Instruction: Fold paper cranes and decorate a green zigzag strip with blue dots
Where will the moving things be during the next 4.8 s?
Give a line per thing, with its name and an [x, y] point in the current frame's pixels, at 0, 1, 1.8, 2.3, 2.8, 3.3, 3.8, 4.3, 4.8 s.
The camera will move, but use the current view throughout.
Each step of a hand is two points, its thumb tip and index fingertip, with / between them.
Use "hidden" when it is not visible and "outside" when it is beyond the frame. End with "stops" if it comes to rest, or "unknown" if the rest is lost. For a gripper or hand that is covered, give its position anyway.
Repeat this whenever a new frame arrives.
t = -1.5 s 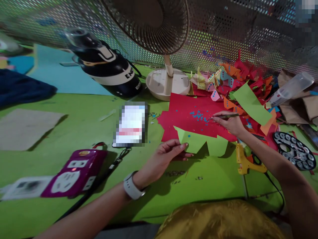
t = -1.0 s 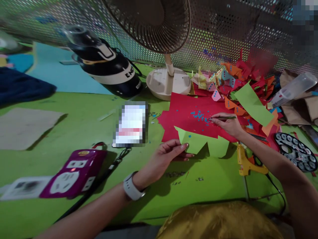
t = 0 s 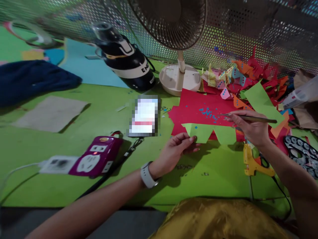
green zigzag paper strip: [211, 131] [205, 133] [205, 133] [203, 133] stops
metal tweezers: [251, 118] [224, 144] [225, 144] [225, 137] [224, 137] [224, 137] stops
right hand: [229, 117]/[229, 115] [209, 144]/[202, 144] [208, 143]/[203, 143] [210, 139]/[208, 137] [210, 138]/[208, 137] [210, 138]/[210, 136] [213, 132]/[214, 129] [210, 132]/[212, 131] [211, 133]/[211, 133]

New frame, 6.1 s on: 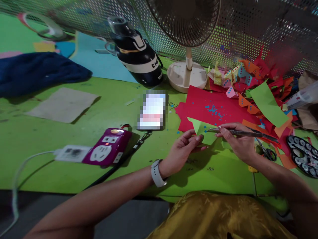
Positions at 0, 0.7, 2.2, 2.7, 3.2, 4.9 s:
green zigzag paper strip: [208, 129] [208, 129] [210, 131] [212, 134] [205, 140] [216, 131]
metal tweezers: [235, 133] [234, 134] [235, 131] [232, 137] [223, 142] [235, 114]
left hand: [201, 138]/[197, 135] [201, 138]/[197, 137] [204, 139]/[199, 140] [203, 140]/[199, 140] [206, 140]/[201, 146] [206, 139]/[198, 142]
right hand: [219, 129]/[220, 128] [219, 130]/[219, 130] [221, 128]/[222, 128] [220, 131]/[214, 125] [212, 140]/[205, 137] unknown

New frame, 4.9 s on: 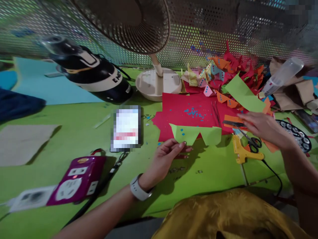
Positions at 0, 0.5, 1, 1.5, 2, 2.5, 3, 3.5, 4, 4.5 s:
green zigzag paper strip: [197, 133] [195, 130] [195, 130] [195, 130] [194, 129] [194, 129] [193, 129] [194, 130] [192, 132] [190, 128]
yellow hot glue gun: [243, 152] [243, 152] [243, 153] [252, 138] [203, 147] [203, 147] [204, 147] [205, 147] [210, 153] hidden

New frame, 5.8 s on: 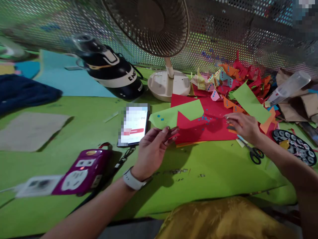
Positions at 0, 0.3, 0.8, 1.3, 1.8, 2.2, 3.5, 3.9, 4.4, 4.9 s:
green zigzag paper strip: [177, 112] [178, 114] [178, 113] [176, 112] [178, 114] [178, 114] [177, 115] [188, 125] stops
metal tweezers: [222, 118] [226, 118] [230, 115] [220, 116] [221, 117] [221, 117] [229, 114] [217, 130] [212, 134] [212, 136]
left hand: [171, 129]/[164, 133] [171, 130]/[164, 133] [170, 130]/[164, 132] [169, 129]/[164, 132] [171, 130]/[165, 132] [170, 130]/[164, 132] [174, 130]/[167, 132] [184, 138]/[179, 142] stops
right hand: [230, 121]/[224, 121] [226, 116]/[226, 115] [218, 116]/[219, 117] [210, 115]/[210, 116] [210, 116]/[210, 117] [211, 115]/[212, 116] [218, 110]/[221, 109] [199, 129]/[202, 126] [196, 134]/[198, 131] [197, 136]/[198, 133]

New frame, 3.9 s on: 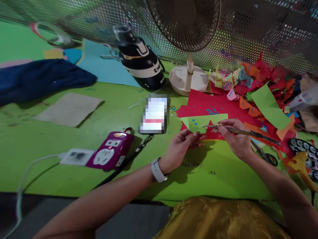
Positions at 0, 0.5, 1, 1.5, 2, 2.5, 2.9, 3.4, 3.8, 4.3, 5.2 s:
metal tweezers: [233, 130] [225, 133] [225, 135] [226, 134] [226, 131] [228, 134] stops
right hand: [217, 127]/[219, 125] [214, 132]/[215, 129] [214, 134]/[215, 130] [217, 131]/[220, 128] [218, 127]/[221, 125] [218, 131]/[222, 129] [217, 131]/[220, 129] [216, 133]/[219, 131] [216, 134]/[218, 131] [217, 134]/[220, 131] [219, 132]/[222, 130]

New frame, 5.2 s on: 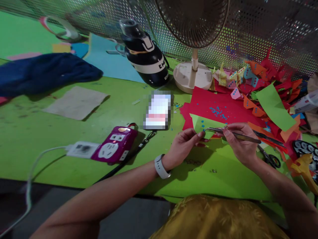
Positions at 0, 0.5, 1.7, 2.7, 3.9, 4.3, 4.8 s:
green zigzag paper strip: [212, 125] [211, 125] [214, 128] [194, 125] stops
metal tweezers: [234, 135] [233, 135] [236, 132] [242, 144] [239, 147] stops
right hand: [222, 131]/[226, 129] [222, 131]/[226, 129] [224, 126]/[218, 125] [238, 143]/[230, 140] [295, 170]/[302, 156] [295, 169]/[308, 157] unknown

